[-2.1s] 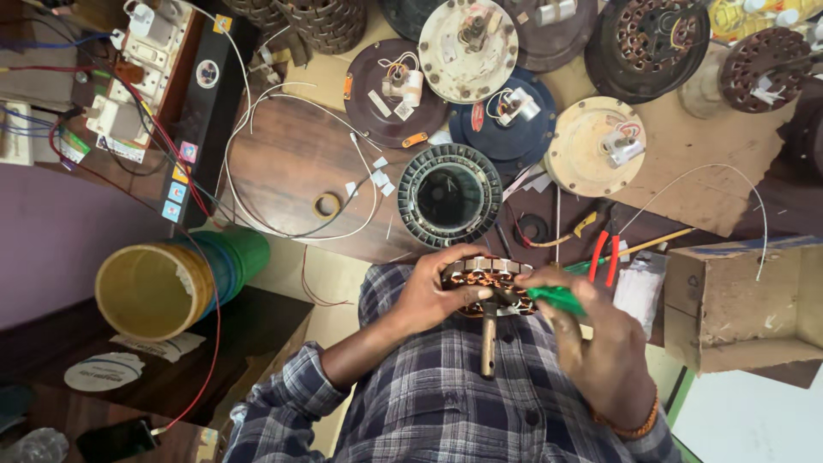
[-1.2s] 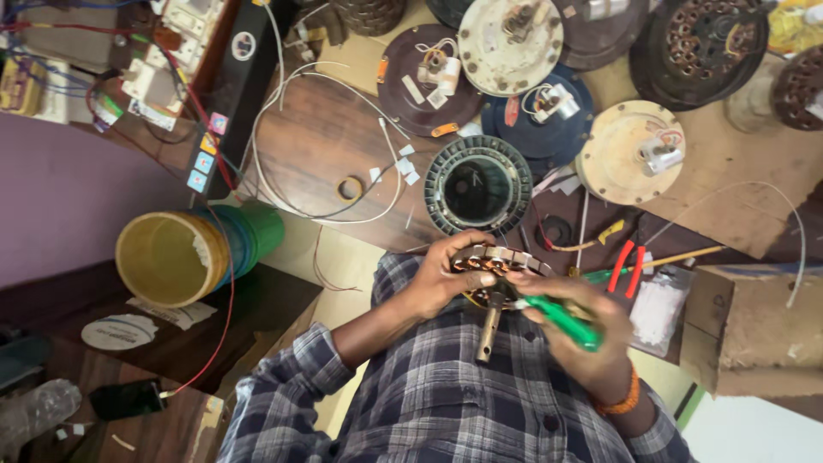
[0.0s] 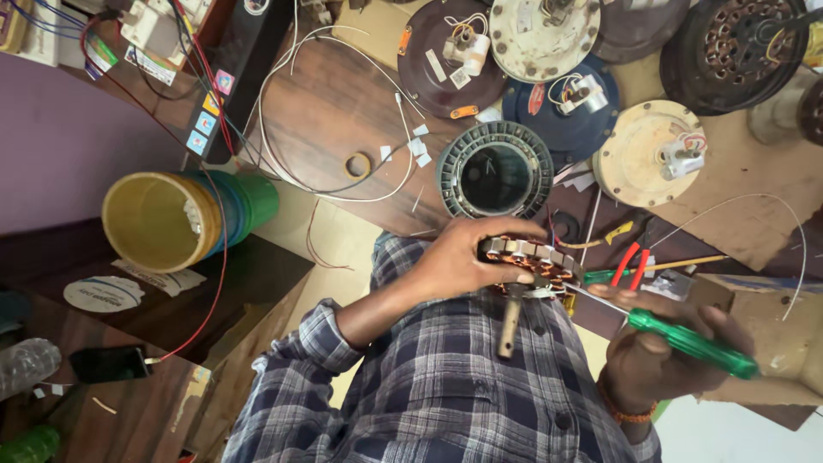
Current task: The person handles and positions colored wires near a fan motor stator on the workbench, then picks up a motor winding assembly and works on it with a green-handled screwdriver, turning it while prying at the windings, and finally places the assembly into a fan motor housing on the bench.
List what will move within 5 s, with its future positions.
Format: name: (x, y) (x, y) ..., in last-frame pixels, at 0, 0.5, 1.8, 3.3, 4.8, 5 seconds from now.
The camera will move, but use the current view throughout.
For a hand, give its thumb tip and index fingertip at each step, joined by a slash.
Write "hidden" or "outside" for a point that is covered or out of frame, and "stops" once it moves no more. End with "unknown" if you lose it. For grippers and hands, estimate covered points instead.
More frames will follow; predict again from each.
copper-wound fan stator with shaft and colored leads: (525, 266) (535, 270) (562, 277) (536, 277) (524, 280) (522, 276)
green-handled screwdriver: (662, 329) (629, 329) (633, 322) (642, 347) (581, 348) (564, 350)
left hand: (525, 280)/(536, 233) (536, 280)/(543, 244) (555, 294)/(572, 252) (534, 291)/(537, 258) (516, 291)/(526, 258) (512, 285)/(521, 254)
right hand: (658, 332)/(699, 308) (623, 338)/(675, 314) (620, 315)/(658, 295) (627, 347)/(704, 338) (551, 328)/(567, 316) (541, 330)/(556, 314)

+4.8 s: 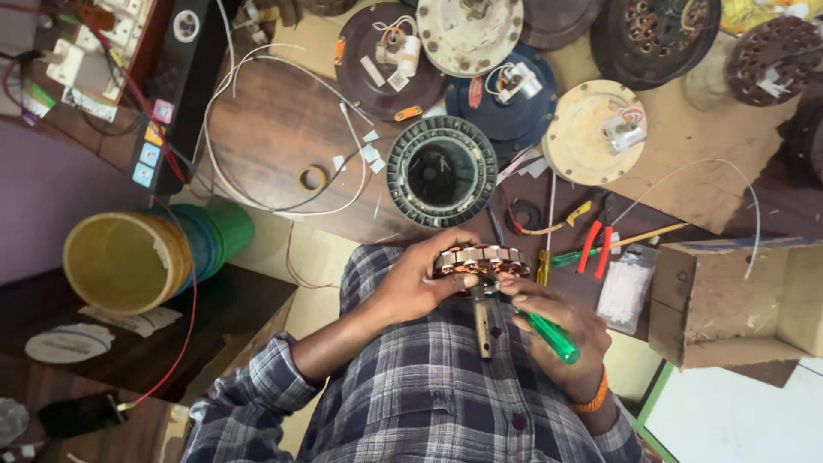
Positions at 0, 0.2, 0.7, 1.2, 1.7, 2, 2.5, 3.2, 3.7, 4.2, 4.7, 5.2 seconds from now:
copper-wound fan stator with shaft and colored leads: (481, 269) (479, 265) (470, 252) (468, 258) (463, 255) (465, 254) (474, 260) (473, 259) (469, 257) stops
green-handled screwdriver: (540, 328) (525, 333) (587, 302) (578, 306) (591, 283) (586, 275) (586, 308) (565, 287) (538, 307) (587, 291) (565, 302) (550, 290)
left hand: (475, 282)/(481, 247) (471, 276)/(476, 244) (452, 255)/(459, 218) (459, 272)/(471, 234) (450, 256)/(459, 222) (454, 252)/(459, 218) (469, 269)/(476, 235) (469, 269)/(476, 235) (465, 261)/(472, 228) (455, 257)/(463, 229) (455, 269)/(465, 236) (457, 269)/(464, 237)
right hand: (510, 313)/(522, 298) (502, 317)/(511, 297) (576, 306)/(587, 280) (566, 303)/(580, 285) (595, 280)/(581, 274) (591, 272)/(579, 266) (579, 308)/(584, 288) (542, 281)/(552, 271) (522, 303)/(526, 287) (578, 292)/(583, 278) (556, 300)/(562, 284) (533, 286)/(544, 274)

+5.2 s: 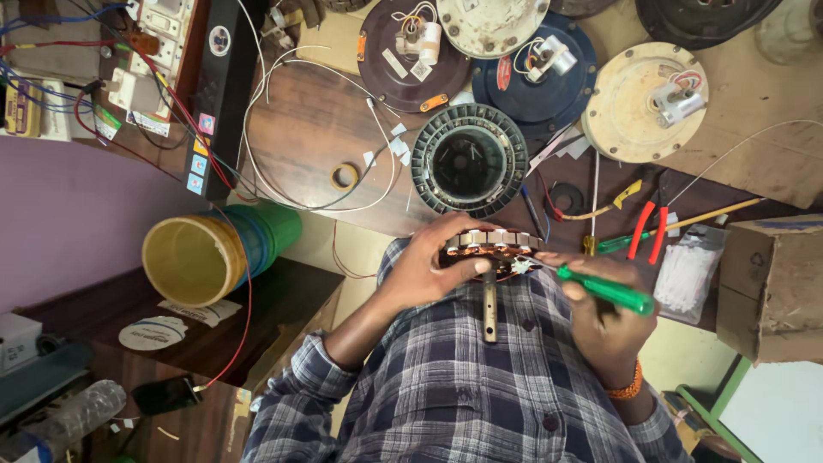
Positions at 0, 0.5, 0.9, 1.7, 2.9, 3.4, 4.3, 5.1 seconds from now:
copper-wound fan stator with shaft and colored leads: (492, 253) (487, 248) (488, 235) (502, 259) (483, 222) (501, 248) (476, 257) (486, 262)
green-handled screwdriver: (588, 283) (556, 278) (629, 269) (640, 298) (621, 235) (571, 270) (537, 269) (733, 254)
left hand: (487, 263)/(492, 230) (481, 251)/(481, 222) (468, 230)/(475, 209) (500, 278)/(502, 240) (436, 209)/(476, 188) (477, 262)/(490, 203) (481, 266)/(483, 242) (488, 267)/(488, 243)
right hand: (569, 279)/(581, 266) (538, 270)/(548, 257) (619, 267)/(614, 255) (637, 309)/(637, 282) (610, 228)/(584, 236) (522, 268)/(539, 241) (496, 281)/(499, 250) (711, 250)/(713, 244)

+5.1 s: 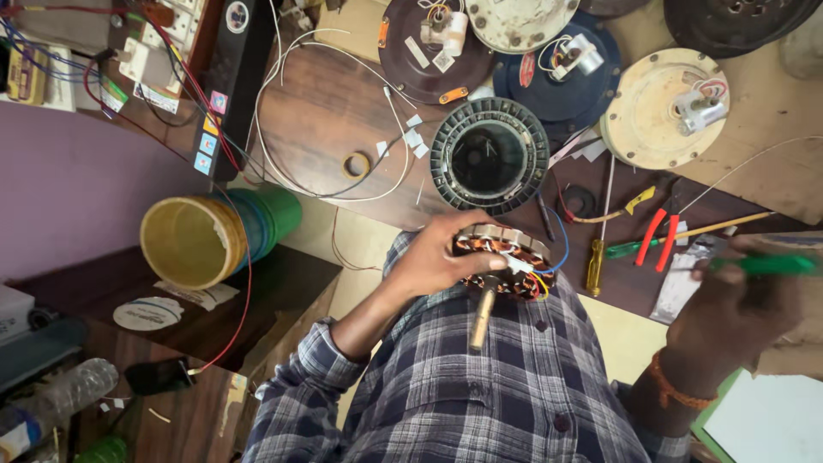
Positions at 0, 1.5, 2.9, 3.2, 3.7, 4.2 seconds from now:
copper-wound fan stator with shaft and colored leads: (500, 260) (499, 262) (508, 265) (508, 267) (511, 267) (519, 259)
green-handled screwdriver: (752, 265) (678, 343) (612, 344) (618, 347) (610, 347) (583, 338)
left hand: (503, 265)/(504, 240) (486, 276)/(490, 246) (514, 290)/(521, 249) (518, 291)/(524, 250) (519, 291)/(525, 250) (526, 279)/(529, 239)
right hand: (731, 260)/(732, 254) (667, 355)/(686, 318) (589, 340)/(615, 324) (594, 339)/(627, 324) (584, 330)/(622, 320) (558, 318)/(578, 313)

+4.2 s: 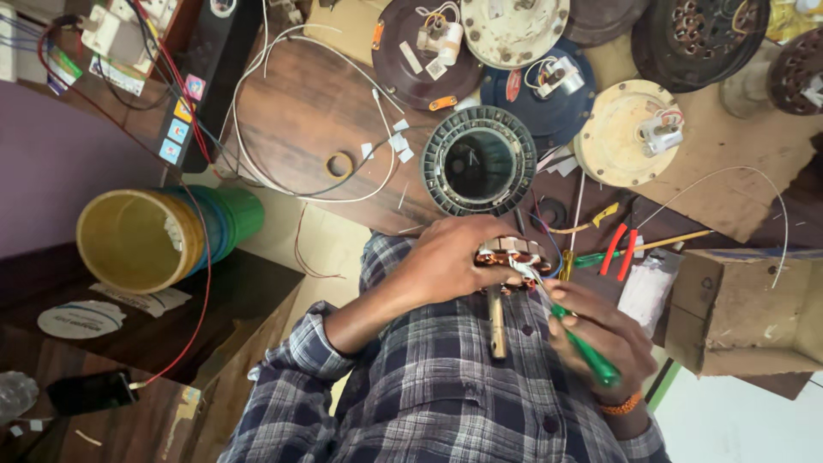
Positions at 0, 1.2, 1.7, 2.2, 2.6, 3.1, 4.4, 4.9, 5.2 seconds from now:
copper-wound fan stator with shaft and colored leads: (511, 261) (499, 263) (495, 263) (505, 264) (513, 264) (515, 268) (488, 221) (485, 176) (472, 162)
green-handled screwdriver: (574, 337) (544, 268) (652, 315) (583, 336) (572, 345) (581, 294) (669, 310) (596, 241) (550, 238)
left hand: (517, 280)/(521, 243) (516, 283)/(512, 255) (500, 285)/(506, 251) (510, 285)/(514, 253) (518, 283)/(519, 256) (523, 289)/(520, 259) (491, 237)/(485, 208) (480, 188)/(467, 162) (479, 176)/(465, 148)
right hand: (548, 318)/(569, 313) (544, 294)/(536, 255) (625, 325)/(627, 298) (559, 333)/(578, 322) (555, 339)/(560, 313) (565, 308)/(564, 272) (647, 288)/(657, 282) (589, 256)/(612, 229) (547, 253)/(552, 217)

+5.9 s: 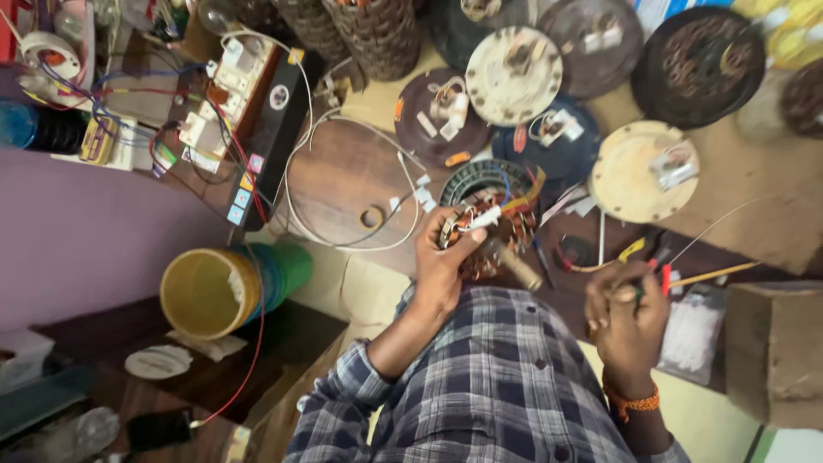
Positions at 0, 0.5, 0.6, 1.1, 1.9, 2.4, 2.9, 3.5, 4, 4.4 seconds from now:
copper-wound fan stator with shaft and colored leads: (486, 237) (499, 215) (493, 222) (485, 213) (509, 218) (494, 226) (504, 222) (506, 225) (506, 225) (497, 225)
green-handled screwdriver: (633, 291) (569, 235) (566, 234) (553, 198) (566, 264) (557, 279) (533, 257) (540, 252) (526, 254) hidden
left hand: (482, 233)/(470, 217) (499, 253)/(486, 203) (483, 260)/(477, 206) (470, 277)/(476, 190) (510, 280)/(495, 183) (506, 282)/(477, 198) (507, 277)/(497, 204) (502, 284)/(509, 201) (506, 282)/(505, 202) (501, 280)/(484, 195)
right hand: (623, 279)/(609, 281) (548, 230)/(536, 228) (542, 232)/(532, 229) (544, 210)/(542, 178) (555, 267)/(558, 240) (545, 283)/(546, 258) (538, 280)/(534, 251) (547, 284)/(546, 247) (536, 293)/(538, 250) (524, 300)/(519, 244)

